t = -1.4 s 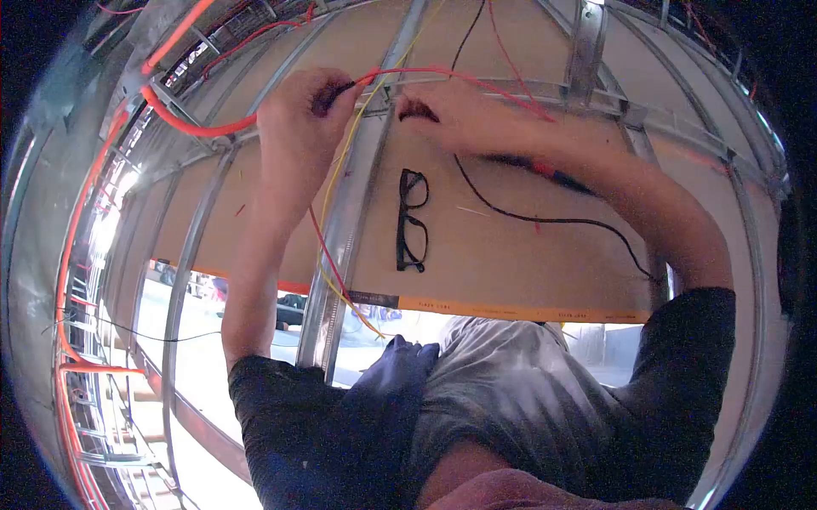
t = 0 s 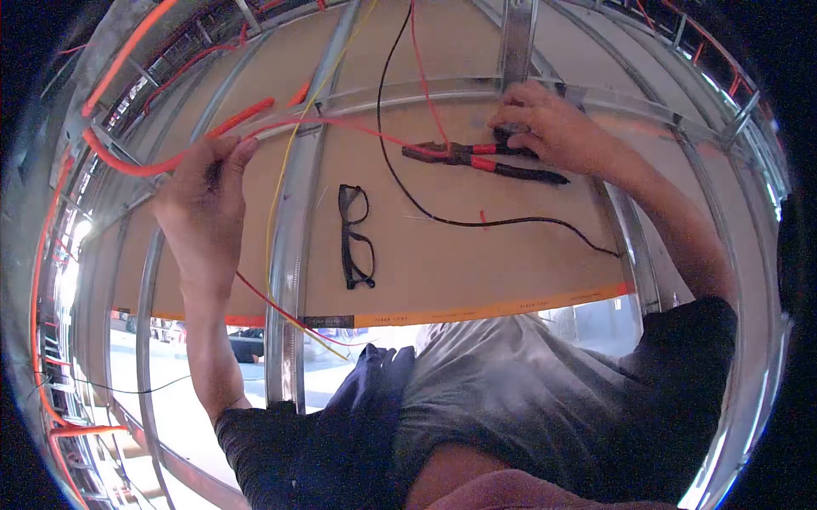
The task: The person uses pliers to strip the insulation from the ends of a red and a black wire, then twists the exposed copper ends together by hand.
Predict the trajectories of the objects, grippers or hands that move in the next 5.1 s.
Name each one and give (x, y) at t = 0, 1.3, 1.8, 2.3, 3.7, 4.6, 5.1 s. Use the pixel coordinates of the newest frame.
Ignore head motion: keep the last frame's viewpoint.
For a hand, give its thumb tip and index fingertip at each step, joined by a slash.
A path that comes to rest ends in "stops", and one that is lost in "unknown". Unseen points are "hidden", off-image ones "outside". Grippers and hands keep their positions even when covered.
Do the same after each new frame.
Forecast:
black wire: (428, 214) (434, 241) (425, 221) (434, 225) (459, 230) (433, 227) (406, 203)
red wire: (364, 127) (436, 236) (411, 201) (439, 218) (431, 217) (426, 256) (389, 213)
roll of black electrical tape: (508, 134) (489, 134) stops
left hand: (244, 148)/(231, 143) (355, 297)/(357, 280) (342, 238)/(345, 228) (359, 264)/(355, 260) (362, 257)/(358, 246) (352, 299)/(344, 286) (48, 271)/(41, 269)
right hand: (518, 141)/(500, 123) (534, 313)/(533, 316) (540, 230)/(536, 223) (557, 282)/(551, 263) (571, 222)/(570, 234) (575, 303)/(588, 295) (572, 286)/(563, 280)

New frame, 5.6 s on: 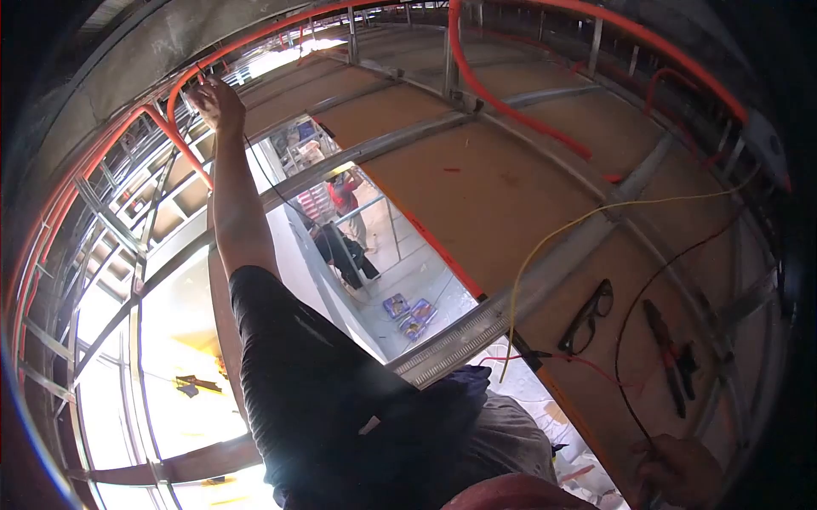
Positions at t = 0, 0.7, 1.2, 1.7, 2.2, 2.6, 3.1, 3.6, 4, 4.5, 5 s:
red and black handled pliers: (668, 352) (668, 352) (668, 352) (668, 352) (668, 352) (668, 352) (668, 339) (672, 346) (721, 402) hidden hidden
black wire: (620, 334) (637, 330) (695, 303) (619, 305) (630, 321) (633, 324) (632, 326) (628, 327) (709, 400) (651, 391) (663, 428)
left hand: (226, 96)/(207, 78) (558, 81)/(551, 35) (682, 304)/(688, 292) (663, 236)/(667, 243) (669, 263)/(670, 271) (721, 288)/(720, 292) (721, 275)/(734, 266) (706, 323)/(717, 315) (696, 391)/(705, 390) (711, 463)/(711, 467) (690, 502)/(687, 507)
right hand: (652, 464)/(640, 451) (694, 364)/(692, 350) (713, 328)/(707, 311) (712, 335)/(715, 314) (763, 318)/(763, 290) (754, 309)/(750, 292) (667, 378)/(686, 349) (674, 379)/(687, 359) (704, 436)/(693, 437) unknown

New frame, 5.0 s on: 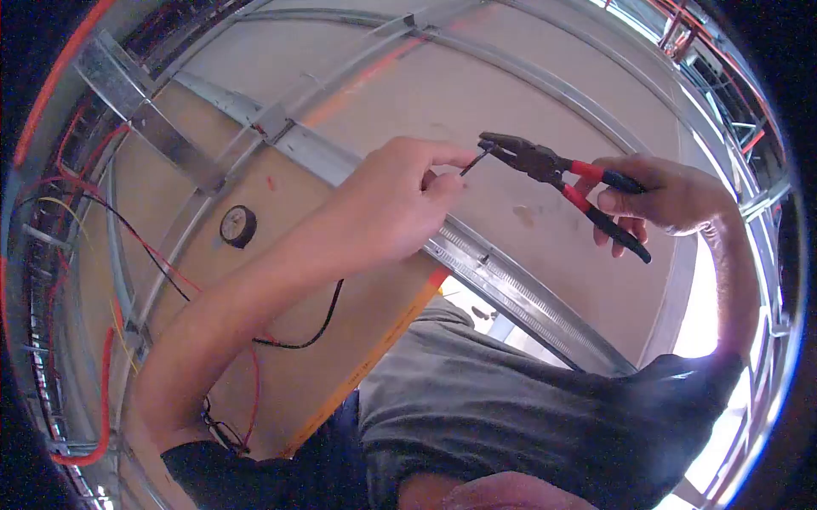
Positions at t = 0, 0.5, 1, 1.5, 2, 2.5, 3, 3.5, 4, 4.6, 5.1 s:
red and black handled pliers: (567, 175) (542, 190) (544, 278) (557, 346) (559, 371) (555, 321) (581, 351) (395, 142) (234, 172) (217, 196) (183, 215)
black wire: (304, 344) (295, 368) (203, 329) (262, 321) (239, 284) (221, 266) (321, 386) (278, 405) (279, 415) (288, 422) (292, 439)
left hand: (460, 183)/(473, 170) (434, 208)/(442, 186) (434, 299)/(439, 272) (470, 365)/(477, 338) (468, 382)/(475, 373) (472, 360)/(475, 359) (364, 289)/(374, 260) (190, 200)/(208, 174) (129, 252)/(144, 249) (125, 262)/(141, 267) (116, 295)/(131, 294)
right hand: (598, 199)/(588, 199) (582, 215)/(571, 211) (582, 320)/(577, 305) (588, 390)/(586, 358) (582, 407)/(589, 381) (567, 360)/(580, 346) (609, 381)/(615, 371) (443, 172)/(449, 176) (276, 192)/(274, 181) (261, 213)/(231, 199) (223, 238)/(176, 211)

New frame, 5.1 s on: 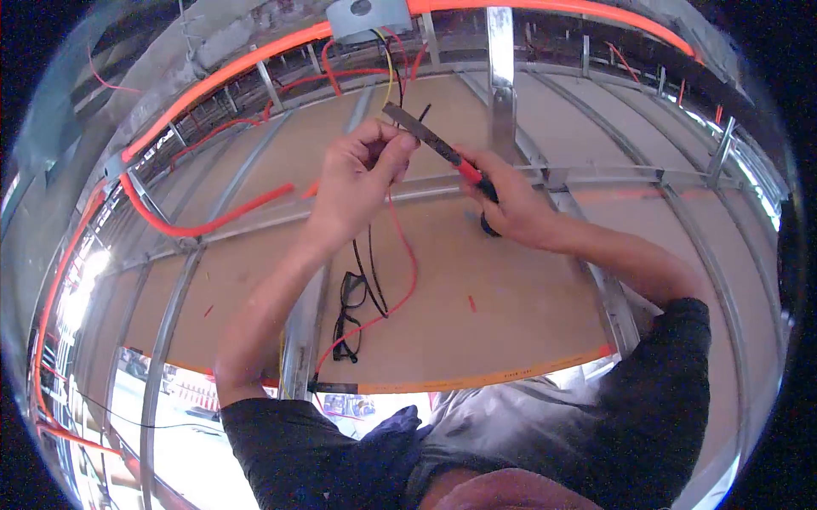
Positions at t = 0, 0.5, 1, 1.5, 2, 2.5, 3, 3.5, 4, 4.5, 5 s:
red and black handled pliers: (456, 158) (452, 158) (451, 153) (449, 156) (450, 162) (443, 233) (506, 94) (436, 174) (484, 130) (469, 121) (445, 194)
black wire: (383, 312) (375, 317) (377, 319) (376, 320) (376, 316) (389, 292) (367, 330) (402, 280) (396, 288) (392, 312) (406, 284)
left hand: (408, 141)/(410, 151) (401, 146)/(402, 160) (403, 146)/(402, 164) (402, 150)/(403, 163) (398, 149)/(401, 156) (401, 213)/(404, 201) (388, 166)/(401, 153) (384, 145)/(387, 133) (410, 137)/(408, 120) (391, 128)/(406, 125) (391, 179)/(396, 163)
right hand: (468, 190)/(458, 152) (465, 182)/(446, 143) (460, 177)/(444, 136) (455, 176)/(441, 138) (461, 182)/(448, 151) (436, 234)/(446, 246) (487, 105)/(489, 94) (444, 172)/(444, 178) (480, 161)/(476, 147) (478, 131)/(459, 122) (450, 220)/(452, 224)

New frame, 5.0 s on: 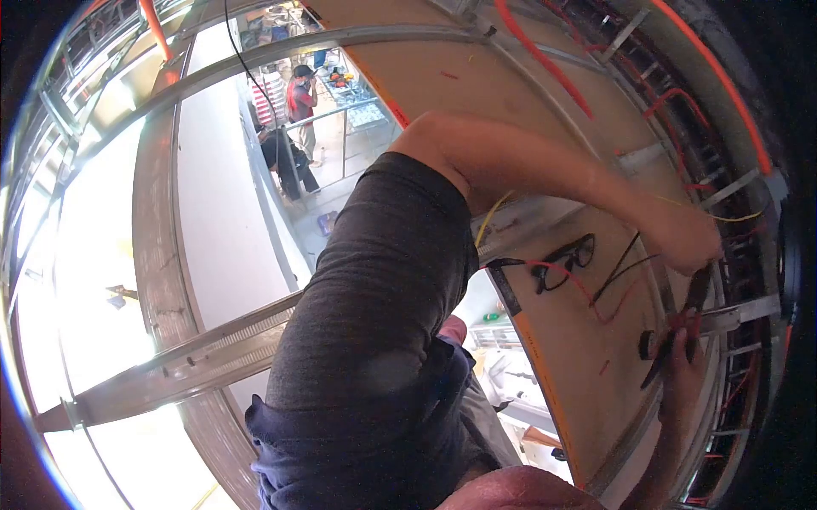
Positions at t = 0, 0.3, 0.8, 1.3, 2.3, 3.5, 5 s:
red and black handled pliers: (687, 316) (711, 304) (681, 254) (675, 268) (702, 333) (689, 437) (690, 359)
black wire: (595, 301) (594, 299) (586, 281) (590, 288) (602, 298) (602, 235) (618, 285)
left hand: (688, 264)/(693, 260) (729, 265)/(722, 255) (689, 249)/(675, 218) (688, 253)/(680, 230) (699, 260)/(689, 258) (694, 179)/(698, 174) (689, 293)/(691, 289)
right hand: (673, 330)/(661, 326) (705, 305)/(709, 288) (669, 275)/(664, 274) (664, 281)/(651, 270) (697, 367)/(710, 341) (679, 451)/(666, 457) (684, 397)/(701, 374)

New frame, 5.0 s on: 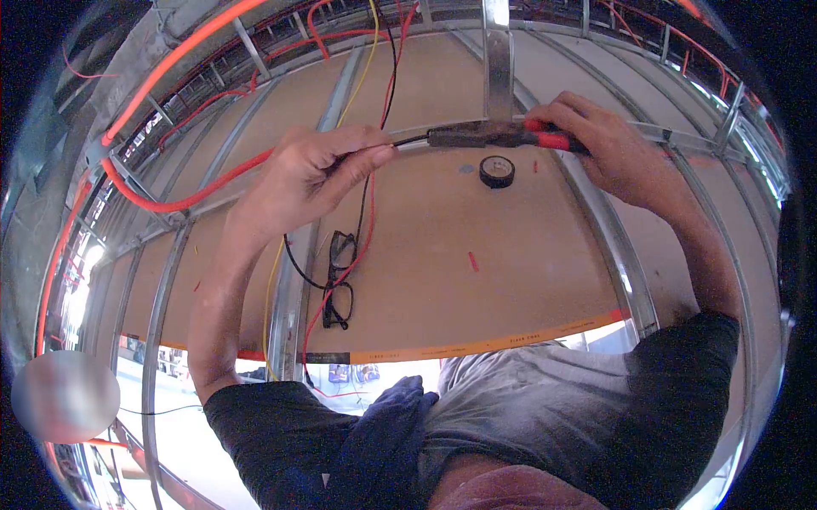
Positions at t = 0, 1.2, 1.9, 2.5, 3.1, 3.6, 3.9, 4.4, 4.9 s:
red and black handled pliers: (513, 134) (605, 215) (610, 209) (630, 199) (641, 227) (518, 315) (465, 314) (438, 209) (415, 216)
black wire: (319, 286) (329, 289) (324, 287) (313, 283) (315, 282) (323, 285) (335, 273) (338, 220) (338, 220)
left hand: (383, 157)/(386, 146) (401, 226)/(437, 209) (401, 224)/(438, 206) (392, 219)/(427, 192) (389, 149)/(392, 144) (377, 133)/(374, 114) (351, 189)/(356, 153) (311, 190)/(309, 178) (357, 338)/(315, 258)
right hand: (567, 149)/(540, 118) (632, 230)/(632, 252) (634, 232)/(638, 249) (643, 224)/(652, 220) (655, 252)/(656, 240) (581, 287)/(524, 287) (513, 255)/(462, 251) (463, 150)/(418, 164) (452, 190)/(399, 182)

